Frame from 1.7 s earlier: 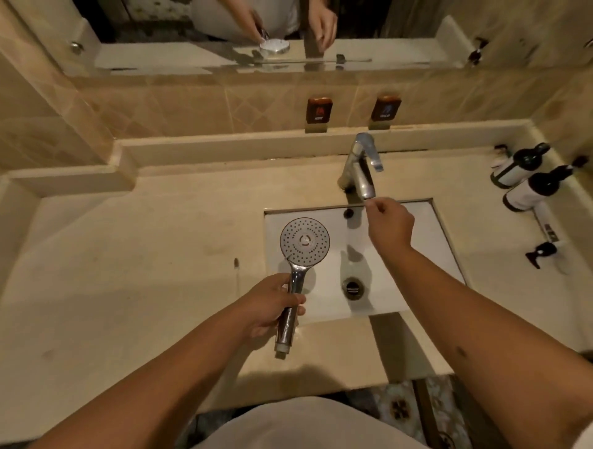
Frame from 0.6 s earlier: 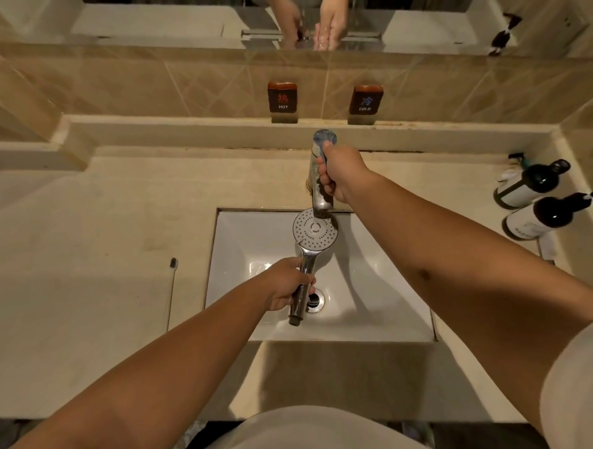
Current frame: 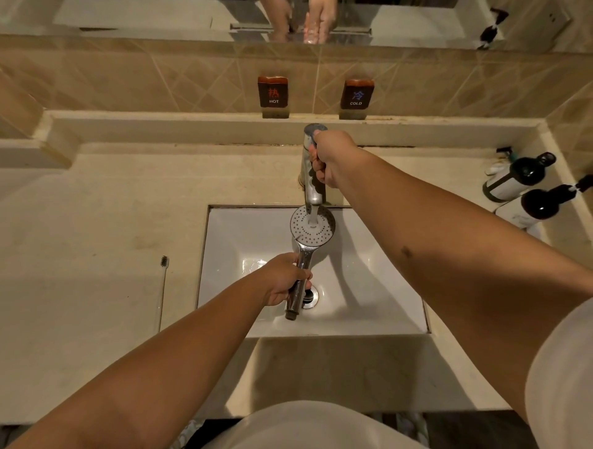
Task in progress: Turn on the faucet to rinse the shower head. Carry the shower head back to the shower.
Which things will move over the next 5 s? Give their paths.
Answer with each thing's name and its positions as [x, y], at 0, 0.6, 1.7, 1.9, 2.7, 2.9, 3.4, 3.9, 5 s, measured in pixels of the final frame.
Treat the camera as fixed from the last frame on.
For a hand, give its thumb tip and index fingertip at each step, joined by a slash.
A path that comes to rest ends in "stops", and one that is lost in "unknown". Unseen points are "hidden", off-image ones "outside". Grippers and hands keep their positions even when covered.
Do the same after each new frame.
chrome handheld shower head: [307, 251] [305, 254] [299, 254] [296, 255] [282, 253] [269, 254] [280, 261] [383, 414] hidden
left hand: [307, 275]/[311, 268] [302, 280]/[308, 271] [298, 279]/[303, 272] [296, 281]/[300, 271] [286, 278]/[290, 270] [272, 278]/[278, 271] [282, 292]/[291, 276] outside/[377, 435] unknown
right hand: [314, 140]/[313, 149] [315, 139]/[311, 150] [318, 139]/[310, 155] [319, 139]/[310, 154] [316, 144]/[309, 164] [315, 195]/[315, 205] [263, 321]/[258, 321] [316, 445]/[314, 444] unknown

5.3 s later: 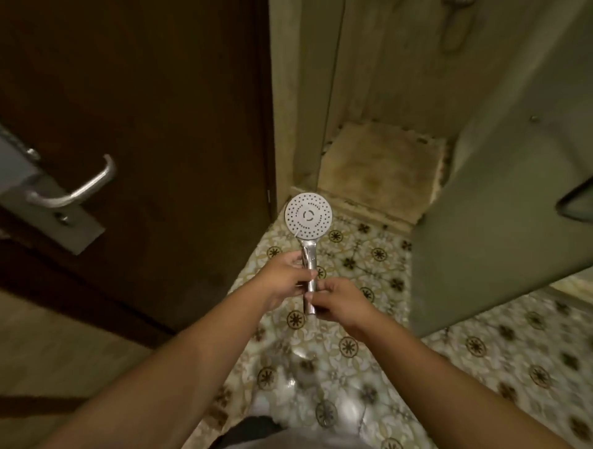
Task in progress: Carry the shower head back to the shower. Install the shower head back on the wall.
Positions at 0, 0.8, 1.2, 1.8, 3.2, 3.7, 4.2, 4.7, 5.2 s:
chrome handheld shower head: [309, 243] [378, 166] [400, 136] [401, 84] [445, 28] [449, 9] outside outside outside
left hand: [316, 275]/[317, 258] [377, 189]/[380, 182] [397, 157]/[398, 156] [399, 100]/[400, 103] [444, 36]/[446, 38] [448, 18]/[448, 19] [465, 2]/[465, 3] outside outside
right hand: [306, 298]/[306, 300] [364, 200]/[362, 202] [387, 165]/[388, 165] [391, 106]/[391, 103] [438, 42]/[437, 41] [442, 23]/[442, 20] [459, 10]/[457, 11] outside outside

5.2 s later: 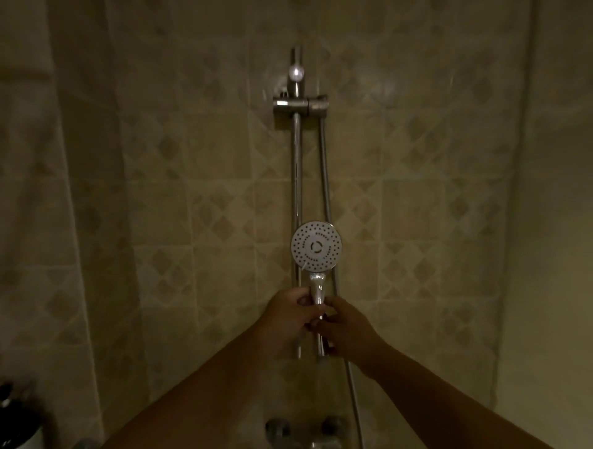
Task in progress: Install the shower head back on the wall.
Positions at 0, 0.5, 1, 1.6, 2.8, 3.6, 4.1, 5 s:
chrome handheld shower head: [318, 276] [329, 161] [356, 99] [361, 97] [377, 93] [336, 176] [330, 193] [327, 193]
flexible metal shower hose: [336, 282] [336, 282] [336, 282] [332, 238] [333, 287] [304, 431] [304, 432] [291, 442]
left hand: [325, 309]/[328, 301] [335, 193]/[335, 191] [325, 144]/[320, 144] [324, 150]/[326, 147] [336, 182]/[342, 189] [318, 284]/[330, 287] [305, 298]/[318, 303] [303, 302]/[312, 317]
right hand: [308, 319]/[314, 307] [323, 208]/[321, 192] [346, 143]/[352, 129] [351, 136]/[358, 123] [360, 139]/[368, 127] [321, 227]/[323, 212] [309, 243]/[310, 228] [306, 253]/[302, 235]

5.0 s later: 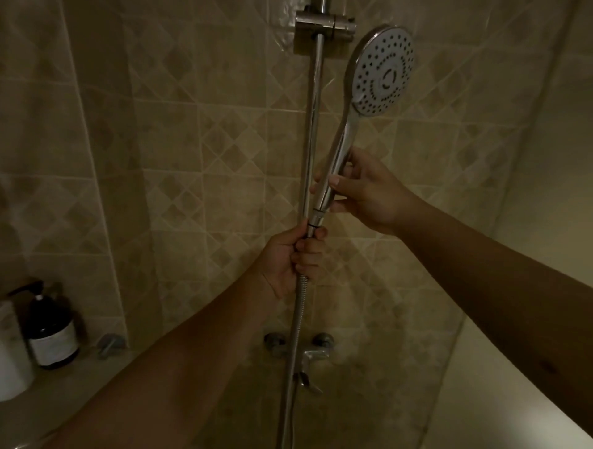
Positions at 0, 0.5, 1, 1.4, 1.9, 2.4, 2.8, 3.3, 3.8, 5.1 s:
chrome handheld shower head: [353, 118] [355, 117] [362, 124] [357, 130] [344, 120] [341, 123] [357, 132] [350, 147] [322, 144] [336, 145]
flexible metal shower hose: [294, 343] [307, 347] [307, 350] [306, 348] [310, 343] [316, 341] [319, 343] [309, 349] [320, 356] [309, 352]
left hand: [320, 223]/[326, 236] [314, 219]/[324, 235] [325, 220]/[331, 236] [322, 227]/[332, 236] [323, 227]/[331, 234] [332, 226]/[334, 228] [334, 231]/[335, 230] [328, 244]/[326, 243] [331, 247]/[328, 245] [323, 242]/[318, 244]
right hand: [326, 179]/[323, 162] [323, 174]/[327, 158] [325, 177]/[336, 161] [319, 183]/[335, 166] [323, 184]/[316, 172] [323, 186]/[319, 174] [315, 184]/[326, 170] [309, 205]/[321, 195] [301, 208]/[311, 196] [307, 200]/[307, 192]

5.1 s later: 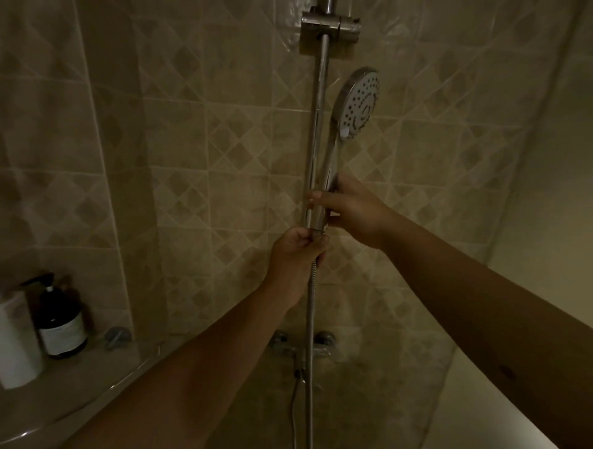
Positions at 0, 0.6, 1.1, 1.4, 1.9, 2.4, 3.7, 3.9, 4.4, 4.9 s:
chrome handheld shower head: [339, 144] [325, 142] [321, 146] [332, 155] [323, 153] [312, 154] [315, 158] [318, 161] [318, 157] [338, 197]
flexible metal shower hose: [309, 347] [307, 350] [305, 350] [300, 354] [305, 353] [309, 353] [307, 351] [309, 353] [302, 351] [320, 376]
left hand: [325, 239]/[320, 241] [322, 238]/[319, 239] [319, 240]/[316, 239] [320, 245]/[316, 245] [322, 248]/[319, 250] [319, 247]/[319, 248] [319, 248]/[318, 247] [321, 250]/[321, 251] [318, 245]/[315, 247] [334, 276]/[327, 274]
right hand: [310, 198]/[310, 190] [306, 201]/[316, 188] [300, 201]/[305, 189] [300, 209]/[313, 194] [298, 210]/[305, 197] [304, 214]/[303, 205] [299, 212]/[310, 202] [299, 205]/[307, 197] [302, 205]/[310, 196] [320, 217]/[323, 211]

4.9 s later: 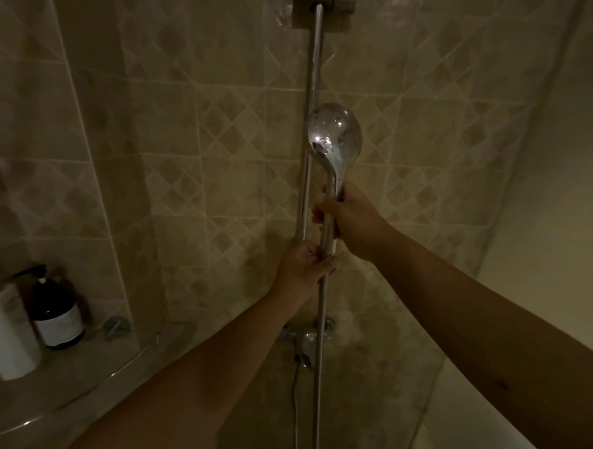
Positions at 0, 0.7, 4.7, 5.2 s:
chrome handheld shower head: [335, 180] [395, 292] [472, 392] [472, 387]
flexible metal shower hose: [319, 361] [389, 438] stops
left hand: [333, 261]/[325, 259] [312, 358]/[308, 365] unknown
right hand: [317, 201]/[319, 195] [382, 316]/[386, 307] [451, 391]/[456, 387] [452, 386]/[457, 380]

